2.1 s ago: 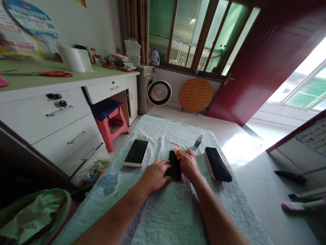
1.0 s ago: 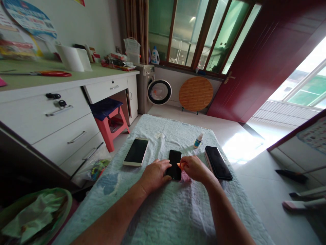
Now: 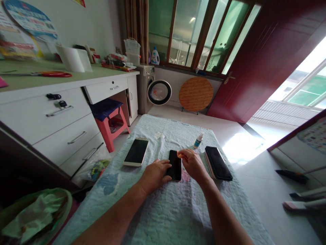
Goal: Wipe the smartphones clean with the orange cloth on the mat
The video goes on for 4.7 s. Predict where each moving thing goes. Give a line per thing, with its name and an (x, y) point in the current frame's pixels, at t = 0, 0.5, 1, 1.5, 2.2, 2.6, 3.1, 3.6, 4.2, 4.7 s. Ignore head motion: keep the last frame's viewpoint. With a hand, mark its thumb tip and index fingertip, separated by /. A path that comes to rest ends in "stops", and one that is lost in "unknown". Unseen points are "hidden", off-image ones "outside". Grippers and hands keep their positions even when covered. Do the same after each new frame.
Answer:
orange cloth: (180, 156) (176, 157) (178, 152) (175, 152) (171, 154) (169, 156) (171, 152) (171, 154) (169, 158) (168, 156)
right hand: (183, 157)/(177, 156) (177, 157)/(173, 160) (181, 153)/(178, 155) (178, 153)/(174, 154) (173, 155)/(167, 154) (169, 158)/(164, 159) (173, 157)/(168, 159) (172, 155)/(168, 153) (171, 160)/(166, 160) (171, 158)/(166, 156)

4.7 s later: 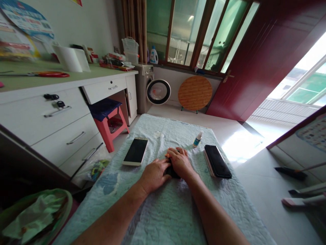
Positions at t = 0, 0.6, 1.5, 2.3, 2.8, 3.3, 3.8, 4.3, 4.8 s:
orange cloth: (168, 155) (167, 157) (168, 157) (168, 159) (167, 159) (167, 159) (173, 154) (169, 158) (175, 151)
right hand: (170, 157)/(166, 155) (169, 158)/(164, 157) (169, 159)/(165, 160) (169, 160)/(165, 159) (169, 161)/(163, 158) (169, 162)/(164, 159) (174, 156)/(169, 156) (173, 158)/(167, 160) (179, 153)/(174, 150)

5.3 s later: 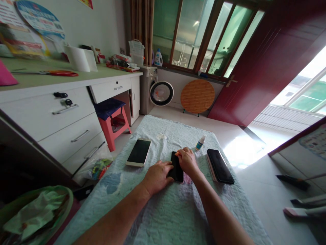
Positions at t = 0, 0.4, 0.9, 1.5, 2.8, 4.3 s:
orange cloth: (178, 154) (171, 151) (173, 151) (182, 152) (187, 183) (177, 164)
left hand: (173, 180)/(175, 168) (174, 179)/(176, 170) (174, 180)/(175, 169) (173, 180)/(175, 168) (173, 179)/(174, 167) (173, 179)/(175, 157)
right hand: (179, 154)/(177, 155) (173, 153)/(170, 155) (173, 153)/(173, 151) (182, 154)/(181, 153) (185, 183)/(188, 187) (177, 163)/(172, 163)

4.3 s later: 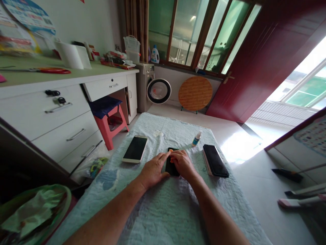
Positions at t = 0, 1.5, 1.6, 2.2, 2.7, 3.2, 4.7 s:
orange cloth: (173, 160) (176, 175) (177, 174) (168, 174) (178, 179) (170, 176) (171, 176)
left hand: (169, 174)/(171, 153) (162, 173)/(171, 162) (163, 174)/(172, 162) (165, 168)/(171, 160) (165, 169)/(171, 163) stops
right hand: (174, 158)/(168, 159) (176, 180)/(172, 174) (177, 178)/(174, 173) (167, 175)/(165, 170) (176, 176)/(176, 175) (169, 174)/(168, 172) (170, 174)/(168, 173)

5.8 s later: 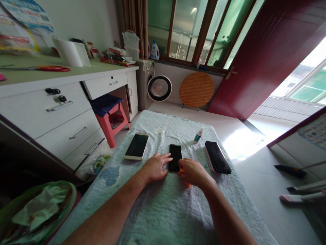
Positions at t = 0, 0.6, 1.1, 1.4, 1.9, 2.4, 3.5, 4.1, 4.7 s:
orange cloth: (183, 175) (176, 162) (179, 156) (184, 161) (189, 162) (187, 158) (186, 160) (184, 158) (185, 157)
right hand: (181, 172)/(181, 171) (176, 161)/(176, 161) (178, 155)/(179, 157) (184, 156)/(183, 160) (188, 153)/(187, 155) (185, 157)/(184, 159) (187, 157)/(184, 158) (185, 160)/(181, 158) (187, 160)/(181, 155)

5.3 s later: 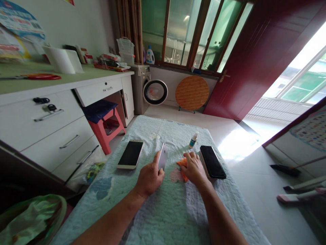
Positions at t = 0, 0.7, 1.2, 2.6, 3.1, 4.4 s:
silver iPhone with black screen: (162, 158) (163, 159) (166, 164) (166, 165) (168, 166) (169, 166)
orange cloth: (183, 168) (183, 168) (181, 164) (167, 165) (172, 159) (176, 156)
left hand: (160, 169)/(160, 151) (160, 169)/(159, 155) (164, 175)/(162, 158) (167, 178)/(165, 161) (165, 180)/(167, 162) (167, 180)/(167, 164)
right hand: (182, 164)/(183, 158) (186, 163)/(182, 162) (187, 160)/(184, 162) (169, 167)/(164, 169) (173, 161)/(170, 161) (177, 158)/(175, 159)

